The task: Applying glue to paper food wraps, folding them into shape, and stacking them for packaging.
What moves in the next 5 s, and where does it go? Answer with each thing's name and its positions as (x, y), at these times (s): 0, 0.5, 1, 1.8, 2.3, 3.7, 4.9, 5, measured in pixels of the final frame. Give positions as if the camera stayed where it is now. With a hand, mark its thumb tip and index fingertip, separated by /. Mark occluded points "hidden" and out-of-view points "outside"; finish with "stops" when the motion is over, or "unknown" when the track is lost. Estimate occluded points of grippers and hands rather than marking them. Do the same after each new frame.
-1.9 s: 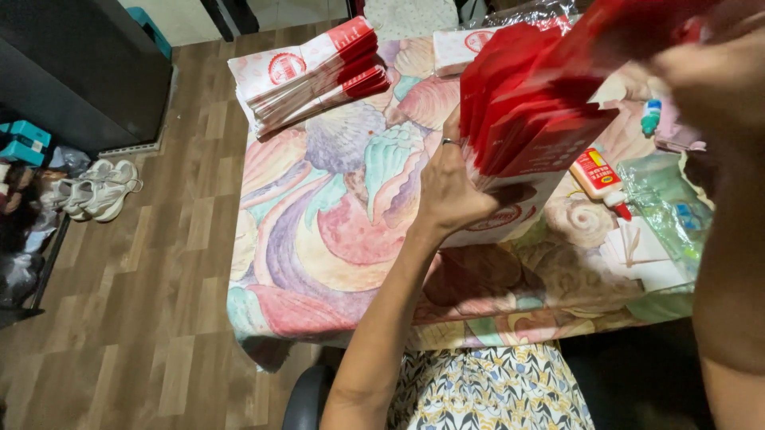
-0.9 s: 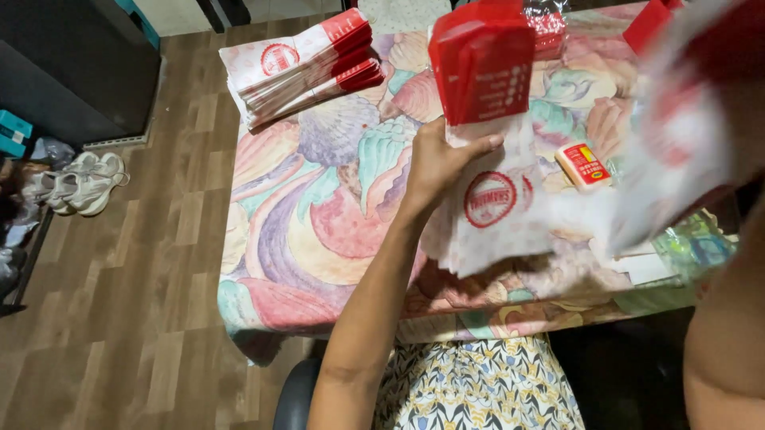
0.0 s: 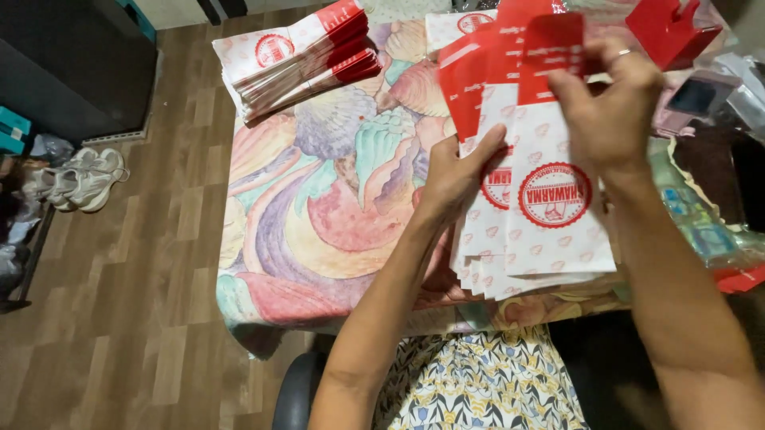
stack of red and white shawarma wrappers: (493, 161) (527, 128) (527, 160) (526, 143) (540, 171) (558, 172) (547, 171) (549, 169)
left hand: (502, 135)/(498, 144) (517, 131)/(498, 132) (507, 170)/(464, 95) (539, 193)/(477, 96) (526, 197)/(468, 104) (550, 206)/(503, 109) (543, 192)/(489, 94) (524, 189)/(497, 94)
right hand: (555, 68)/(573, 48) (543, 104)/(568, 37) (510, 169)/(528, 131) (533, 190)/(544, 97) (554, 191)/(590, 84) (739, 173)/(745, 44) (564, 139)/(538, 120) (541, 162)/(558, 121)

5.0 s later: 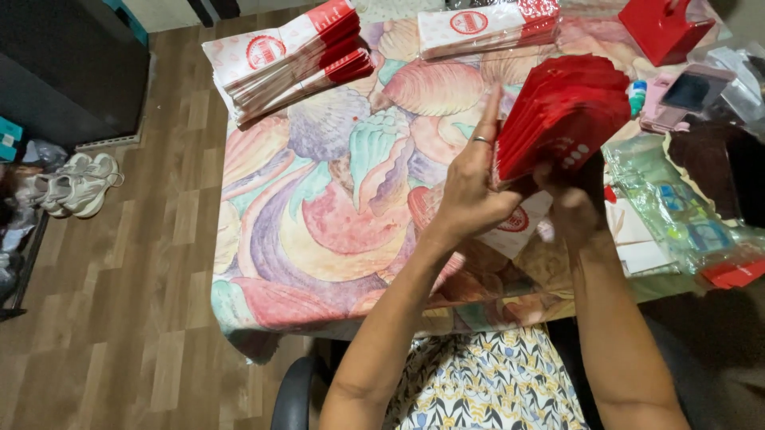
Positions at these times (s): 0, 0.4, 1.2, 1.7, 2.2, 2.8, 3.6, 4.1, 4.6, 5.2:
stack of red and white shawarma wrappers: (544, 165) (531, 169) (540, 169) (520, 195) (496, 172) (431, 145) (434, 173) (428, 192) (429, 202) (448, 186)
yellow rubber band: hidden hidden hidden hidden hidden hidden hidden (569, 152) (552, 142) (500, 116)
left hand: (520, 186)/(491, 90) (510, 208)/(490, 120) (512, 200)/(503, 160) (516, 219)/(478, 149) (505, 199)/(489, 162) (418, 156)/(415, 145) (426, 158)/(404, 171) (428, 189)/(404, 176) (430, 204)/(413, 185) (445, 196)/(450, 177)
right hand: (536, 158)/(552, 117) (523, 179)/(557, 130) (535, 181)/(539, 169) (522, 207)/(486, 191) (498, 202)/(507, 200) (552, 170)/(555, 163) (580, 153)/(581, 151) (572, 133)/(566, 123) (536, 140)/(566, 119) (475, 181)/(469, 125)

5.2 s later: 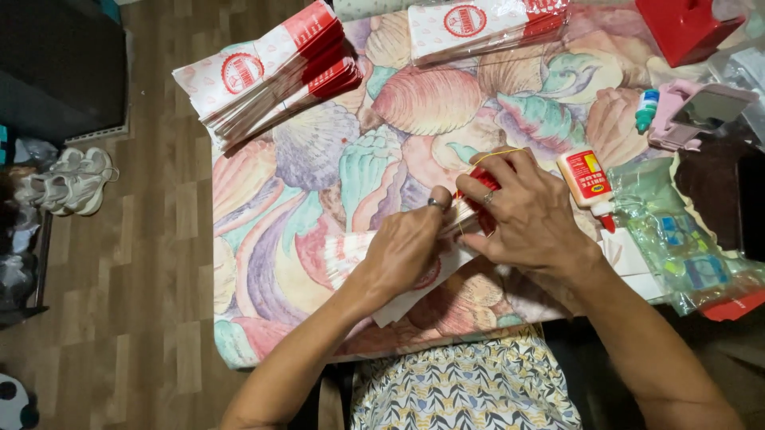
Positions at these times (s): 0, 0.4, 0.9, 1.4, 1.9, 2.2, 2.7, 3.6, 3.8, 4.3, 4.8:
stack of red and white shawarma wrappers: (436, 239) (442, 236) (452, 234) (465, 251) (418, 186) (424, 192) (428, 197) (236, 17) (252, 37) (255, 46) (249, 43)
yellow rubber band: (493, 155) (505, 155) (538, 152) (535, 182) (457, 206) (429, 206) (420, 202) (237, 14) (254, 39) (258, 49) (253, 50)
left hand: (434, 245)/(438, 226) (431, 238)/(441, 219) (425, 229)/(441, 240) (442, 254)/(438, 261) (424, 208)/(373, 180) (432, 213)/(394, 176) (425, 211)/(402, 181) (169, 45)/(135, 15) (272, 84)/(220, 0) (275, 98)/(242, 18) (269, 101)/(239, 13)
right hand: (465, 234)/(456, 180) (481, 236)/(463, 175) (527, 240)/(509, 187) (607, 268)/(516, 169) (523, 233)/(531, 237) (506, 218)/(512, 172) (447, 195)/(456, 165) (275, 9)/outside (283, 33)/(310, 21) (325, 60)/(356, 59) (336, 74)/(356, 62)

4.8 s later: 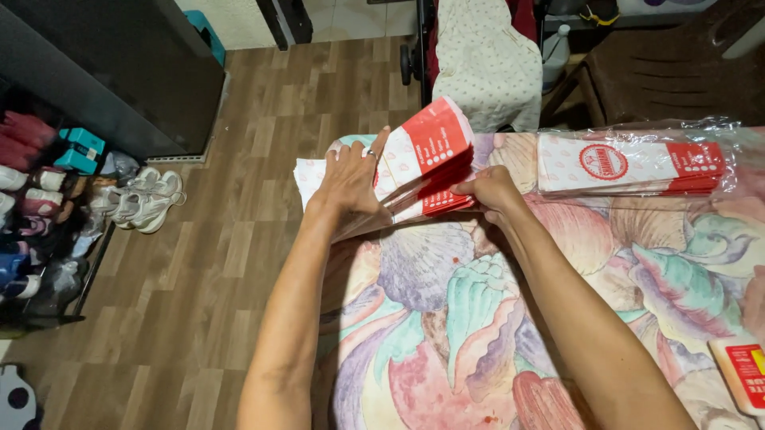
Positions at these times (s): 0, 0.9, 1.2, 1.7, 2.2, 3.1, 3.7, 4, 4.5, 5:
stack of red and white shawarma wrappers: (388, 161) (411, 177) (408, 189) (408, 189) (408, 189) (408, 189) (408, 189) (408, 189) (408, 189) hidden
yellow rubber band: (390, 167) (415, 185) hidden hidden hidden hidden hidden hidden hidden hidden
bundle of red and white shawarma wrappers: (409, 211) (532, 376) (529, 390) (533, 390) (536, 405) (518, 401) outside (440, 416) (428, 410) outside
dark rubber band: hidden (527, 381) (527, 398) (535, 427) outside outside outside outside hidden hidden
left hand: (394, 219)/(383, 131) (402, 232)/(416, 145) (460, 268)/(448, 142) outside outside/(560, 381) (500, 415)/(491, 374) outside outside outside/(434, 427) outside/(479, 419)
right hand: (454, 190)/(473, 178) (628, 399)/(634, 365) (614, 406)/(628, 379) (614, 411)/(628, 385) (613, 406)/(637, 377) outside outside outside outside outside

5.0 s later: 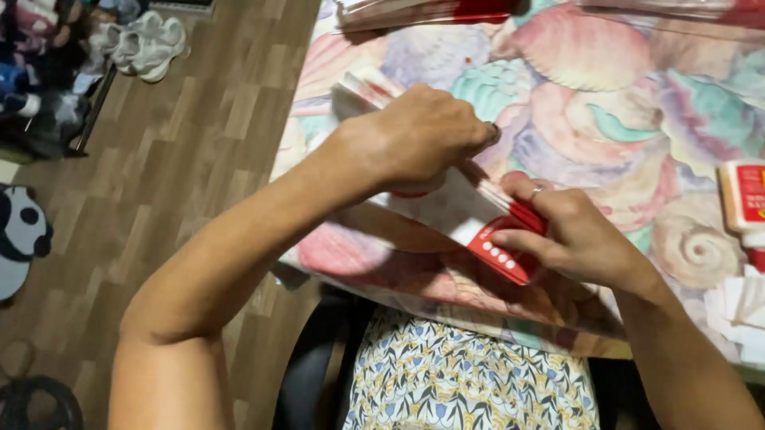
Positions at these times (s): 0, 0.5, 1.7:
bundle of red and white shawarma wrappers: (442, 191) (480, 119) (352, 153)
left hand: (451, 153)/(480, 139) (438, 176)/(395, 121) (412, 211)/(393, 160)
right hand: (498, 239)/(510, 211) (462, 184)/(488, 152) (503, 227)/(504, 204)

